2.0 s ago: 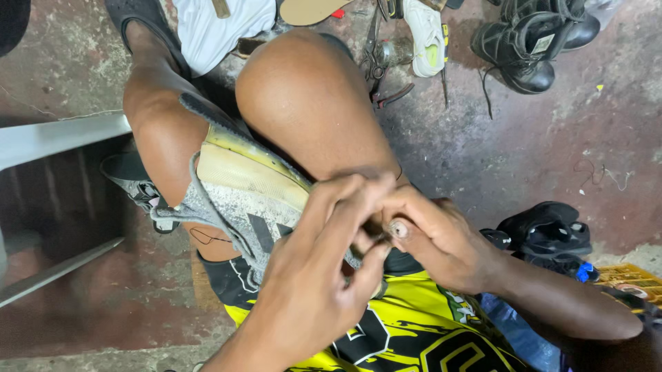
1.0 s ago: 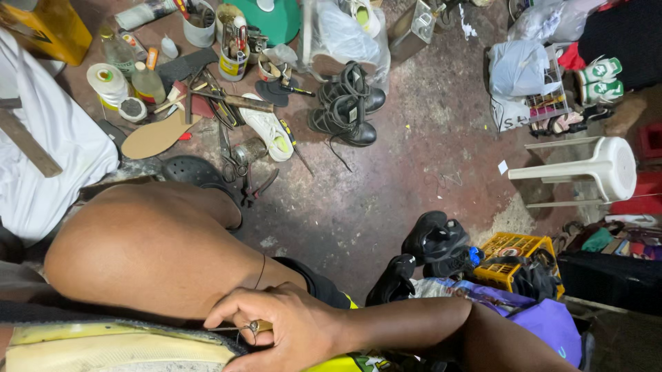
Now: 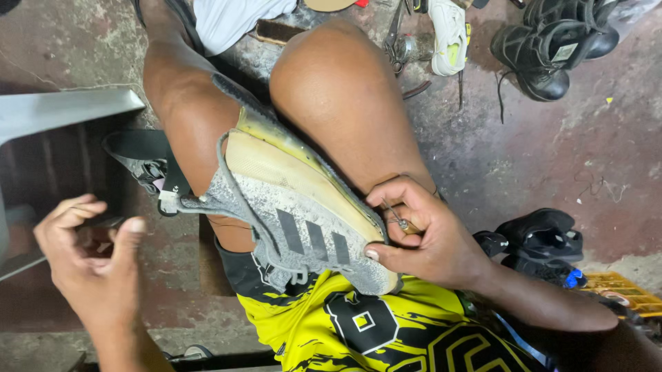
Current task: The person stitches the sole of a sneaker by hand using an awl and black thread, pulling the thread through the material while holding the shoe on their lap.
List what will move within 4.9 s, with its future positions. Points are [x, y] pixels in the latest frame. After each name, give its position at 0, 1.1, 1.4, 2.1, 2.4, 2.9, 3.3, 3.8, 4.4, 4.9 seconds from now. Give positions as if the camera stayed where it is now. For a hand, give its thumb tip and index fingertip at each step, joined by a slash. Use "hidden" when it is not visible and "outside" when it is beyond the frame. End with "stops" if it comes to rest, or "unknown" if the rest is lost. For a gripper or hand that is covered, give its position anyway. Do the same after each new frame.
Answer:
wooden-handled stitching awl: [403, 223] [421, 222] [445, 218] [416, 185] [391, 179] [374, 149] [457, 159] [418, 242] [420, 233] [376, 224]
black thread: [391, 212] [392, 230] [404, 235] [412, 220] [407, 195] [397, 165] [418, 178] stops
left hand: [124, 218]/[112, 232] [296, 246]/[296, 241] [296, 250]/[286, 248] [304, 254]/[305, 222] [309, 256]/[309, 220] [307, 250]/[310, 220] [299, 236]/[294, 210] [301, 235]/[294, 205] [306, 230]/[297, 198] [320, 237]/[314, 210]
right hand: [373, 255]/[373, 208] [389, 273]/[377, 191] [414, 234]/[426, 233] [410, 190]/[412, 206] [363, 188]/[379, 210] [349, 157]/[360, 180] [471, 144]/[430, 159] [419, 248]/[391, 229] [427, 236]/[392, 215] [419, 236]/[382, 219]

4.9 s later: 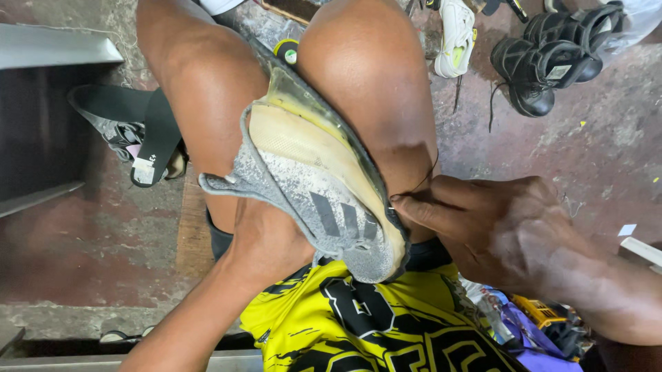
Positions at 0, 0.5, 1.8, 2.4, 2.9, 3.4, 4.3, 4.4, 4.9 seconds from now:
grey sneaker with loose black sole: [319, 184] [320, 187] [310, 181] [302, 192] [308, 187] [309, 187] [313, 190] [311, 191] [315, 187]
wooden-handled stitching awl: [398, 210] [435, 214] hidden [399, 213] [401, 209] [404, 204] [398, 205] [404, 204] [431, 197]
left hand: [337, 219]/[332, 190] [331, 220]/[326, 192] [333, 226]/[330, 195] [322, 235]/[316, 188] [335, 223]/[324, 171] [323, 225]/[315, 190] [334, 229]/[324, 191] [334, 228]/[324, 192] [327, 225]/[319, 193]
right hand: [442, 225]/[407, 205] [449, 213]/[409, 200] [440, 224]/[406, 197] [459, 235]/[418, 205] [437, 231]/[423, 204] [464, 220]/[420, 197] [457, 228]/[415, 193] [450, 235]/[430, 204] [441, 227]/[481, 199]

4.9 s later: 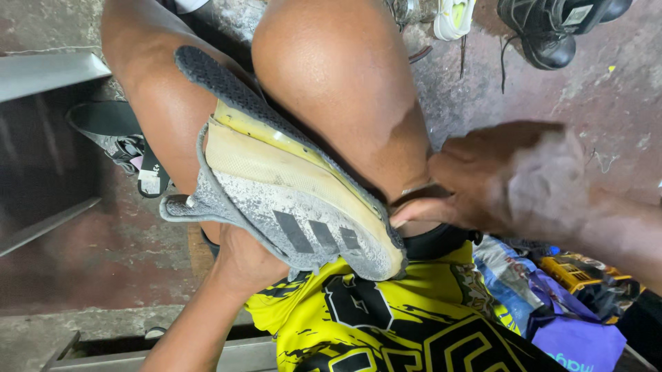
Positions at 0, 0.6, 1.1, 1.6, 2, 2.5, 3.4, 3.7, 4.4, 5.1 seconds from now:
grey sneaker with loose black sole: [292, 196] [282, 203] [276, 198] [279, 199] [283, 199] [297, 194] [285, 193] [292, 195] [300, 194] [333, 177]
wooden-handled stitching awl: [419, 191] [435, 220] [456, 214] hidden hidden hidden hidden hidden hidden [450, 203]
left hand: [309, 234]/[297, 203] [300, 228]/[276, 187] [294, 231]/[271, 189] [303, 232]/[284, 198] [307, 230]/[293, 202] [318, 234]/[305, 203] [329, 233]/[317, 192] [322, 238]/[309, 195] [329, 232]/[325, 207] [170, 273]/[155, 271]
right hand: [431, 223]/[473, 188] [423, 216]/[390, 208] [385, 200]/[332, 189] [444, 231]/[392, 203] [427, 227]/[378, 193] [419, 206]/[392, 200] [422, 224]/[388, 205] [432, 215]/[403, 203] [409, 215]/[390, 207] [422, 208]/[419, 198]

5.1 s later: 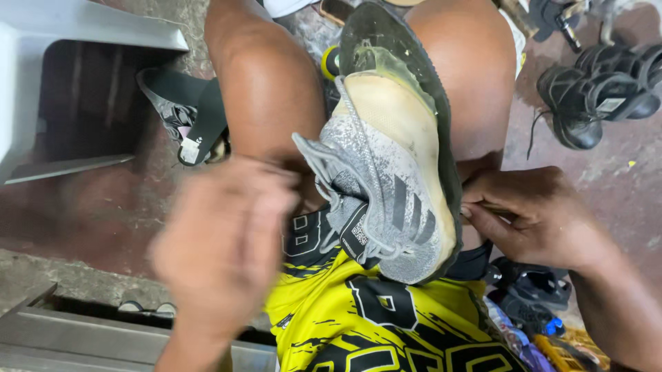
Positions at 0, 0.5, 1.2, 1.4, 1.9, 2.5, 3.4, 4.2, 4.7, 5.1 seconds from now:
grey sneaker with loose black sole: [391, 170] [388, 173] [369, 173] [368, 173] [359, 172] [360, 175] [372, 169] [383, 140] [377, 119] [374, 121]
wooden-handled stitching awl: [496, 212] [490, 205] hidden hidden hidden [438, 207] hidden hidden [513, 196] [497, 188]
black thread: [290, 174] hidden hidden hidden hidden hidden [461, 192] [484, 200] [472, 191] [465, 194]
left hand: [278, 186]/[273, 177] [337, 209]/[332, 208] [349, 194]/[354, 196] [355, 204]/[365, 194] [365, 206]/[370, 183] [370, 211]/[376, 187] [336, 206]/[337, 194] [472, 196]/[462, 187] [442, 176]/[461, 158] [446, 180]/[463, 165]
right hand: [468, 213]/[468, 203] [471, 211]/[473, 202] [454, 210]/[450, 201] [449, 212]/[447, 200] [450, 223]/[442, 204] [439, 217]/[458, 205] [492, 199]/[545, 199] [491, 246]/[479, 203] [471, 199]/[481, 198] [474, 208]/[471, 208]

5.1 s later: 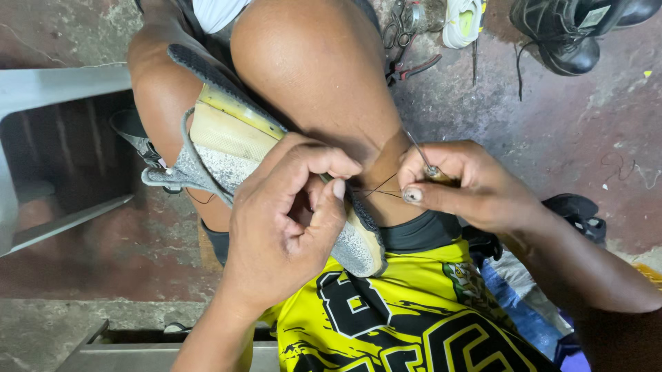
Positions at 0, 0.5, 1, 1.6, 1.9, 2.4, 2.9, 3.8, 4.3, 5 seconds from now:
grey sneaker with loose black sole: [233, 150] [256, 168] [239, 162] [239, 165] [243, 166] [247, 173] [232, 166] [242, 181] [253, 175] [289, 187]
wooden-handled stitching awl: [429, 168] [420, 156] [414, 194] [441, 182] [442, 189] [444, 199] [447, 210] [400, 220] [375, 225] [403, 201]
black thread: [381, 188] [395, 191] [370, 192] [389, 207] [335, 207] [387, 171] [380, 198] [387, 165] [385, 153] [390, 190]
left hand: [337, 185]/[346, 166] [389, 206]/[376, 192] [345, 212]/[345, 177] [350, 236]/[355, 156] [370, 242]/[354, 131] [374, 246]/[349, 129] [347, 216]/[318, 145] [378, 240]/[358, 126] [381, 232]/[362, 130] [272, 216]/[264, 211]
right hand: [410, 195]/[408, 195] [408, 177]/[395, 183] [386, 218]/[390, 214] [416, 208]/[418, 209] [348, 210]/[363, 203] [570, 65]/[548, 57] [412, 236]/[411, 232] [572, 62]/[575, 59] [394, 209]/[378, 177] [359, 235]/[363, 175]

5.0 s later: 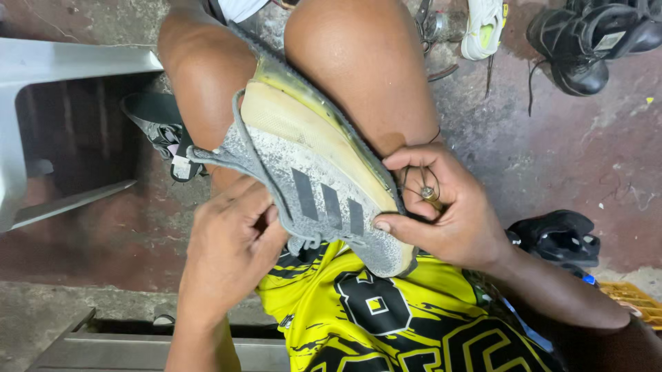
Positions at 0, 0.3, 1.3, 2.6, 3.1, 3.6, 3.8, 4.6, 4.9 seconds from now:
grey sneaker with loose black sole: [316, 170] [316, 171] [309, 174] [315, 173] [312, 169] [306, 169] [318, 167] [308, 170] [296, 171]
wooden-handled stitching awl: [428, 193] [427, 195] [429, 200] [453, 164] [409, 125] [398, 98] [394, 93] [440, 156] [444, 158]
black thread: [419, 181] [421, 181] [417, 188] [442, 164] [376, 130] [395, 123] [354, 139] [202, 197] [202, 197]
left hand: [298, 198]/[290, 193] [242, 196]/[253, 196] [282, 213]/[274, 203] [313, 224]/[316, 194] [330, 213]/[335, 184] [336, 217]/[340, 176] [334, 213]/[334, 177] [341, 222]/[317, 215] [329, 222]/[319, 211]
right hand: [379, 225]/[390, 165] [383, 226]/[390, 165] [383, 246]/[380, 150] [465, 143]/[453, 161] [389, 137]/[399, 158] [370, 120]/[385, 148] [377, 109]/[375, 124] [446, 154]/[415, 161] [459, 152]/[425, 153]

